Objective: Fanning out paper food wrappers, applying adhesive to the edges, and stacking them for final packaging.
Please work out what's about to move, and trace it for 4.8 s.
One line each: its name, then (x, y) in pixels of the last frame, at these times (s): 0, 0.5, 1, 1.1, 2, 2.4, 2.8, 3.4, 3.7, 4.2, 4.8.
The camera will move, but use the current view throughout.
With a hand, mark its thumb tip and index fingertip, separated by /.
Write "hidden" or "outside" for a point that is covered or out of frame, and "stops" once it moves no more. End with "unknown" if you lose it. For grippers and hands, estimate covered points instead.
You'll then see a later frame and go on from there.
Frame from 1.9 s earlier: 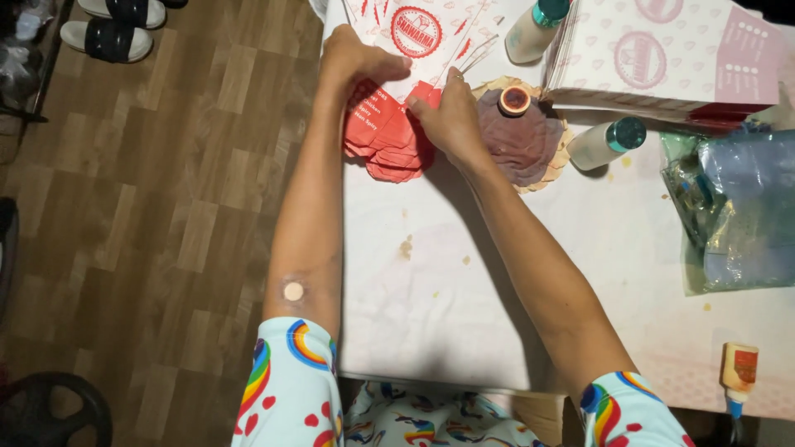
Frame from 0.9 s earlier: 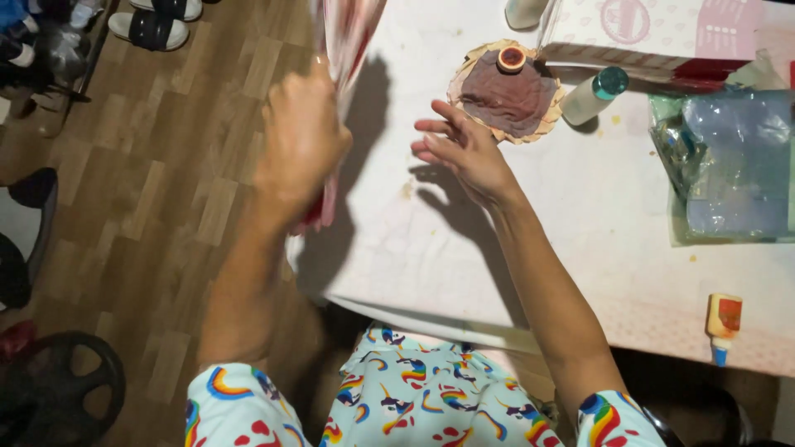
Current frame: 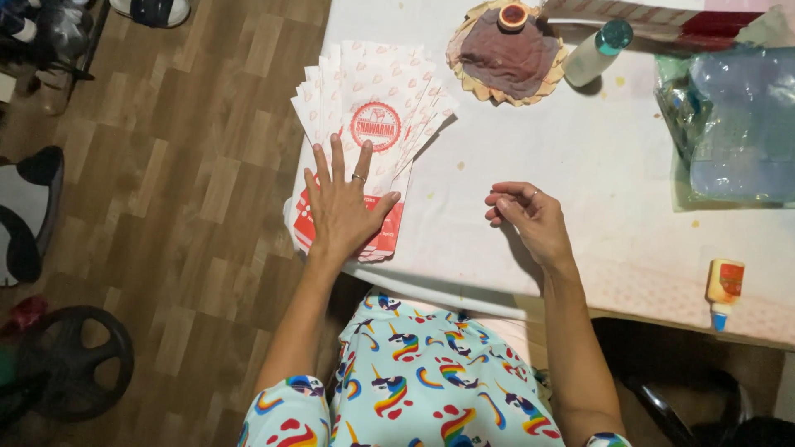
red and white shawarma wrapper: hidden hidden (437, 160) (437, 163) (457, 179) (452, 182) stops
left hand: (399, 195)/(367, 143) (396, 194)/(370, 145) (447, 211)/(427, 175) (455, 209)/(446, 178) (436, 275)/(443, 255) (431, 280)/(437, 260) (428, 284)/(432, 269) (424, 285)/(430, 277) (431, 277)/(429, 274) (423, 273)/(430, 270) (426, 277)/(443, 275)
right hand: (499, 203)/(496, 188) (486, 115)/(501, 87) (511, 179)/(517, 161) (513, 196)/(519, 180) (438, 274)/(443, 253) (432, 280)/(436, 257) (435, 284)/(441, 271) (439, 286)/(440, 282) (439, 279)/(444, 277) (450, 280)/(447, 275) (448, 263)/(463, 252)

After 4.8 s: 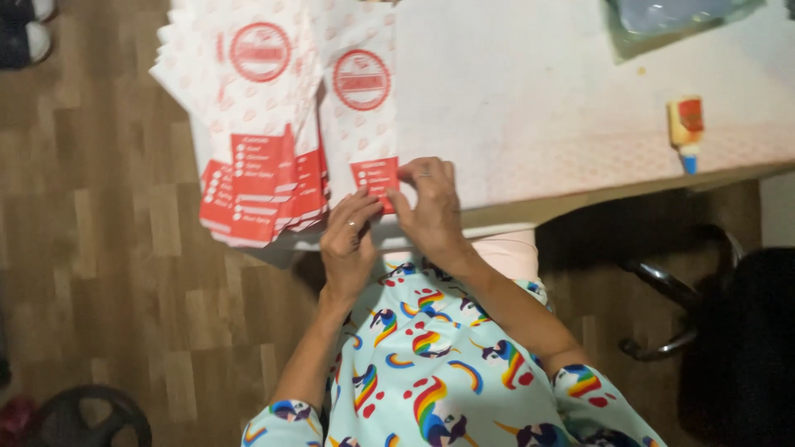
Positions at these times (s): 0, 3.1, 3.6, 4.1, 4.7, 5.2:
red and white shawarma wrapper: (365, 107) (413, 88) (411, 96) stops
green translucent plastic bag with contents: (671, 21) (671, 21) outside outside outside (719, 14)
left hand: (367, 215)/(382, 205) (497, 91)/(499, 55) outside outside outside outside

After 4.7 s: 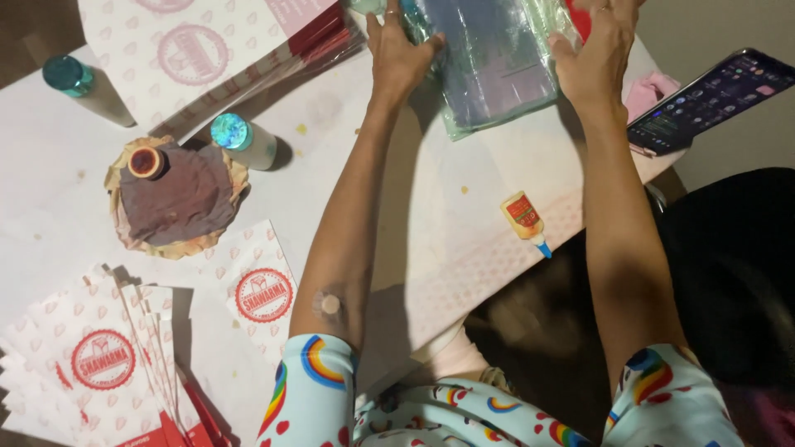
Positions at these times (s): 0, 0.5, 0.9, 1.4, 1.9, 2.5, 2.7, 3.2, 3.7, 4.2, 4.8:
red and white shawarma wrapper: (272, 313) (273, 317) (274, 320) (284, 314) (285, 317) (308, 295) (406, 240) (443, 215) stops
red and white shawarma wrapper: hidden hidden hidden hidden hidden hidden (114, 401) (112, 404) (277, 325) (349, 304) (350, 300)
green translucent plastic bag with contents: (491, 52) (512, 102) (512, 102) (512, 102) (512, 102) (512, 102) (512, 102) hidden hidden hidden hidden
glue bottle with blue tip: (524, 220) (530, 214) (541, 212) stops
left hand: (443, 33)/outside (328, 289)/(299, 250) (294, 410)/(265, 393) (332, 405)/(314, 396) (327, 411)/(315, 398) (215, 426)/(184, 436) (171, 432)/outside (168, 423)/outside (297, 376)/(289, 381) (381, 361)/(372, 349) (392, 380)/(389, 373)
right hand: (549, 35)/(581, 2) (520, 222)/(530, 184) (453, 270)/(464, 246) (342, 404)/(351, 388) (344, 410)/(349, 397) (383, 365)/(387, 351) (455, 317)/(459, 311) (497, 282)/(499, 278) (453, 325)/(453, 319) (411, 375)/(410, 369) (402, 375)/(403, 371)

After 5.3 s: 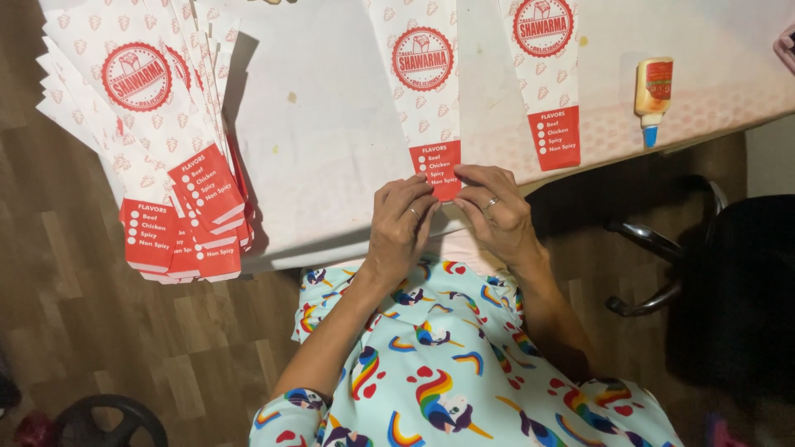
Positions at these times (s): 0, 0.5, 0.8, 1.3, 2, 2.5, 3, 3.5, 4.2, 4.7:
red and white shawarma wrapper: (429, 91) (429, 91) (428, 90) (427, 90) (492, 74) (491, 74) (493, 74) (499, 66) (503, 72) (503, 72)
small bunch of shawarma wrappers: hidden hidden hidden hidden hidden hidden hidden (155, 123) (355, 107) (372, 113)
left hand: (438, 200)/(435, 198) (436, 196)/(435, 197) (428, 199)/(432, 196) (430, 199)/(436, 195) (505, 181)/(506, 159) (510, 177)/(508, 156) (417, 152)/(409, 129) (196, 169)/(152, 171) (342, 158)/(337, 158) (357, 163)/(339, 146)
right hand: (453, 196)/(458, 197) (451, 190)/(455, 183) (463, 188)/(459, 179) (454, 179)/(464, 173) (529, 156)/(536, 156) (536, 153)/(546, 153) (506, 162)/(511, 155) (507, 158)/(509, 155) (414, 178)/(415, 159) (416, 168)/(430, 159)

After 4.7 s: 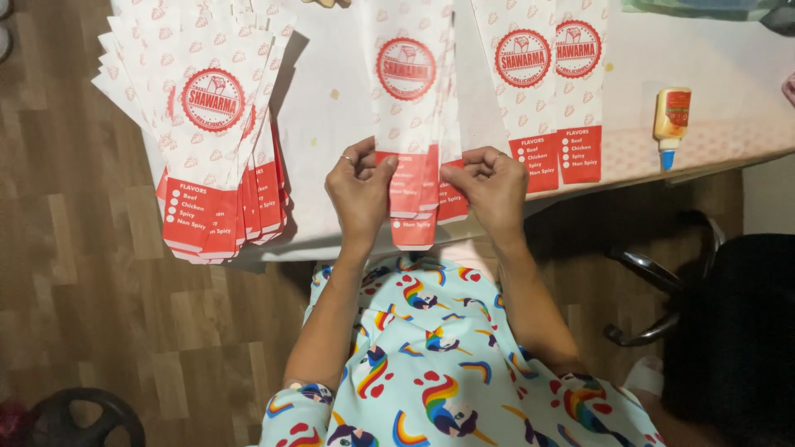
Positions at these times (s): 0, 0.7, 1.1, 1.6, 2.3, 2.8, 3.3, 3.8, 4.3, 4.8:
small bunch of shawarma wrappers: (407, 114) (364, 106) (364, 106) (364, 106) (364, 106) (364, 106) (364, 106) (364, 104) (352, 99) (344, 96)
red and white shawarma wrapper: (450, 112) (471, 97) (476, 96) (484, 94) stops
left hand: (391, 159)/(375, 142) (475, 201)/(476, 192) (488, 201)/(485, 196) (494, 195)/(490, 190) (502, 193)/(494, 194) (503, 188)/(493, 191) (490, 194)/(495, 190) (412, 151)/(365, 124) (378, 149)/(311, 107) (371, 148)/(313, 107)
right hand: (447, 168)/(461, 161) (522, 152)/(530, 144) (505, 195)/(503, 191) (510, 191)/(509, 192) (517, 188)/(522, 188) (515, 185)/(522, 180) (532, 184)/(523, 181) (491, 197)/(492, 191) (449, 197)/(453, 192) (400, 207)/(411, 187)

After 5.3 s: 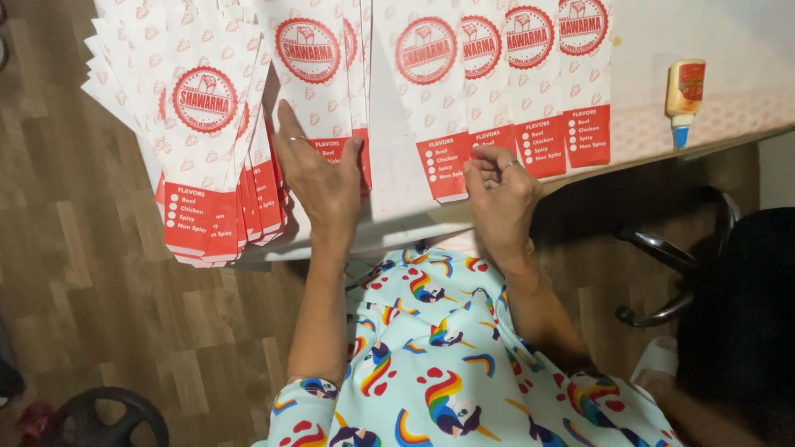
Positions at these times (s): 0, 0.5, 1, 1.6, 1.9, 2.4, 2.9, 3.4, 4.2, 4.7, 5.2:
small bunch of shawarma wrappers: (319, 89) (327, 92) (327, 92) (327, 92) (327, 92) (322, 91) (315, 92) (321, 108) stops
red and white shawarma wrapper: hidden hidden hidden hidden hidden hidden (362, 90) (372, 101) (389, 100) stops
left hand: (353, 135)/(288, 101) (461, 199)/(457, 190) (457, 197)/(454, 193) (455, 191)/(452, 190) (452, 189)/(450, 186) (349, 147)/(304, 121) (339, 155)/(313, 142) (349, 165)/(327, 155) (413, 210)/(407, 195) (412, 213)/(408, 201) (410, 200)/(405, 196)
right hand: (471, 163)/(475, 152) (499, 166)/(503, 161) (471, 194)/(470, 188) (469, 187)/(474, 185) (470, 188)/(471, 179) (475, 185)/(466, 174) (425, 166)/(419, 154) (400, 157)/(409, 134) (429, 188)/(428, 181) (423, 209)/(423, 200) (420, 198)/(425, 199)

